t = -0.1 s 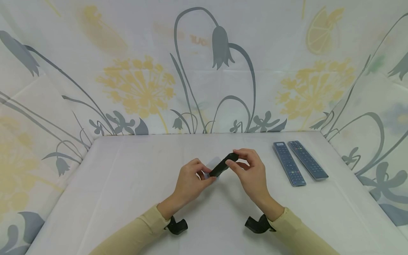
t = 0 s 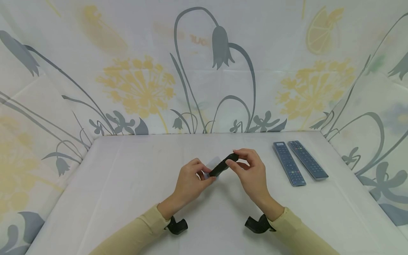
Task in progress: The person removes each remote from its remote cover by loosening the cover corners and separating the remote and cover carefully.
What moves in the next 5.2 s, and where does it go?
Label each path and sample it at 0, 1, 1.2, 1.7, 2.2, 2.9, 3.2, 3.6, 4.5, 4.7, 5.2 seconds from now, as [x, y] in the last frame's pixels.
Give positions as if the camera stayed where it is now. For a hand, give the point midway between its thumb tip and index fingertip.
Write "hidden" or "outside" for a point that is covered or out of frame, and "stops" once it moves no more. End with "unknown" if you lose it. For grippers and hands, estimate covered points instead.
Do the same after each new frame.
translucent pale blue remote cover: [212, 167] [210, 164] [210, 167] [207, 167] [204, 162] [204, 162] [203, 162] [202, 163] [202, 164] [201, 165] [201, 169]
left hand: [215, 176] [210, 172] [207, 171] [209, 165] [204, 162] [204, 164] [202, 164] [202, 166] [205, 168] [203, 169] [199, 170]
right hand: [231, 157] [233, 161] [232, 162] [232, 164] [232, 164] [235, 164] [233, 167] [232, 170] [228, 169] [230, 169] [235, 170]

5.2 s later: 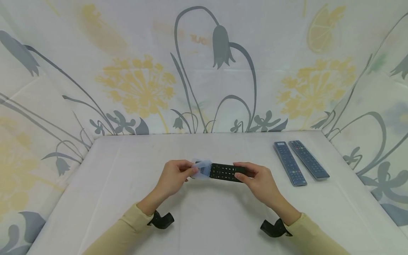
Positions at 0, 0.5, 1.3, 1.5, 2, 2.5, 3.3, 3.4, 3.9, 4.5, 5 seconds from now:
translucent pale blue remote cover: [201, 169] [199, 170] [199, 170] [199, 172] [199, 173] [199, 173] [197, 175] [196, 175] [196, 175] stops
left hand: [200, 170] [197, 170] [195, 171] [195, 172] [194, 173] [193, 174] [192, 174] [191, 173] [191, 174] stops
right hand: [236, 170] [234, 172] [236, 173] [237, 174] [238, 175] [238, 175] stops

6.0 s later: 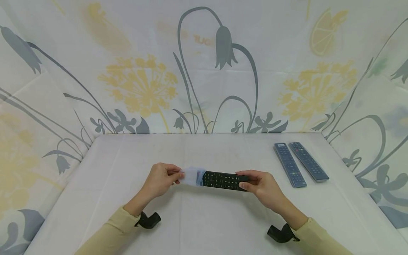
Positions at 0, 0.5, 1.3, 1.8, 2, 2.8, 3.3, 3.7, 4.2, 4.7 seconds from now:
black remote control: [225, 181] [225, 181] [227, 182] [227, 182] [228, 183] [240, 178] [237, 181] [230, 185] [220, 184] [210, 180]
translucent pale blue remote cover: [191, 176] [191, 177] [191, 178] [191, 178] [191, 179] [176, 170] [171, 168] [170, 170] [168, 172] [168, 175]
left hand: [187, 175] [186, 175] [186, 176] [186, 175] [185, 174] [172, 170] [169, 169] [167, 173] [162, 175] [162, 177]
right hand: [239, 180] [240, 181] [241, 181] [241, 181] [242, 182] [255, 176] [251, 178] [244, 181] [237, 175] [227, 168]

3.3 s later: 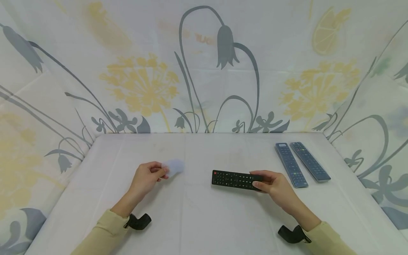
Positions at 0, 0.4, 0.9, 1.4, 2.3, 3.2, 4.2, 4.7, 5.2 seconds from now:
black remote control: [238, 181] [231, 185] [221, 184] [211, 180] [199, 179] [188, 177] [185, 177] stops
translucent pale blue remote cover: [172, 168] [171, 169] [169, 172] [169, 175] stops
left hand: [170, 169] [168, 173] [163, 174] [163, 177] stops
right hand: [252, 178] [245, 181] [238, 174] [228, 168] [216, 163] [201, 159] [195, 158] [202, 155] [215, 151]

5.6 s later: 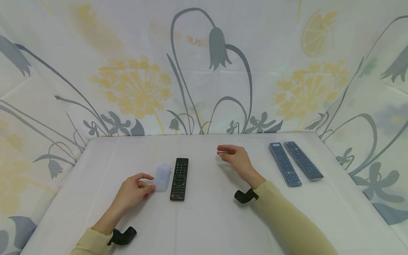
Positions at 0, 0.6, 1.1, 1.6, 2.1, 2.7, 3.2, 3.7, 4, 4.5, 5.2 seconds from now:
remote in translucent blue cover with white label: [285, 164] [285, 164] [285, 164] [285, 164] [284, 165] [284, 165] [284, 163] [284, 165] [282, 165] [274, 166] [250, 172]
left hand: [157, 182] [156, 182] [156, 182] [156, 182] [156, 182] [156, 182] [155, 182] [155, 181] [154, 181] [155, 179] [173, 174]
right hand: [220, 151] [247, 150] [273, 154] [287, 163] [285, 168] [286, 168] [289, 167] [289, 168] [288, 168] [278, 169] [259, 172]

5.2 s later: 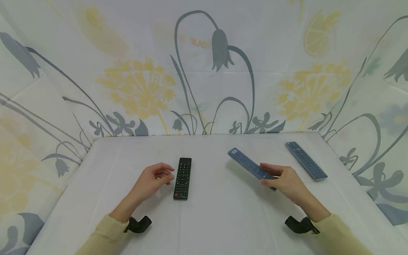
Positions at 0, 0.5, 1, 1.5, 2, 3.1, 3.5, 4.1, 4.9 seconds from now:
remote in translucent blue cover with white label: [252, 169] [232, 177] [223, 184] [222, 183] [218, 182] [205, 176] stops
left hand: [176, 174] [196, 170] [202, 176] [203, 178] [200, 174] [199, 166] [200, 167] [203, 165] [207, 164]
right hand: [261, 172] [243, 180] [235, 187] [234, 186] [230, 186] [214, 184] [207, 176] [208, 169] [211, 167]

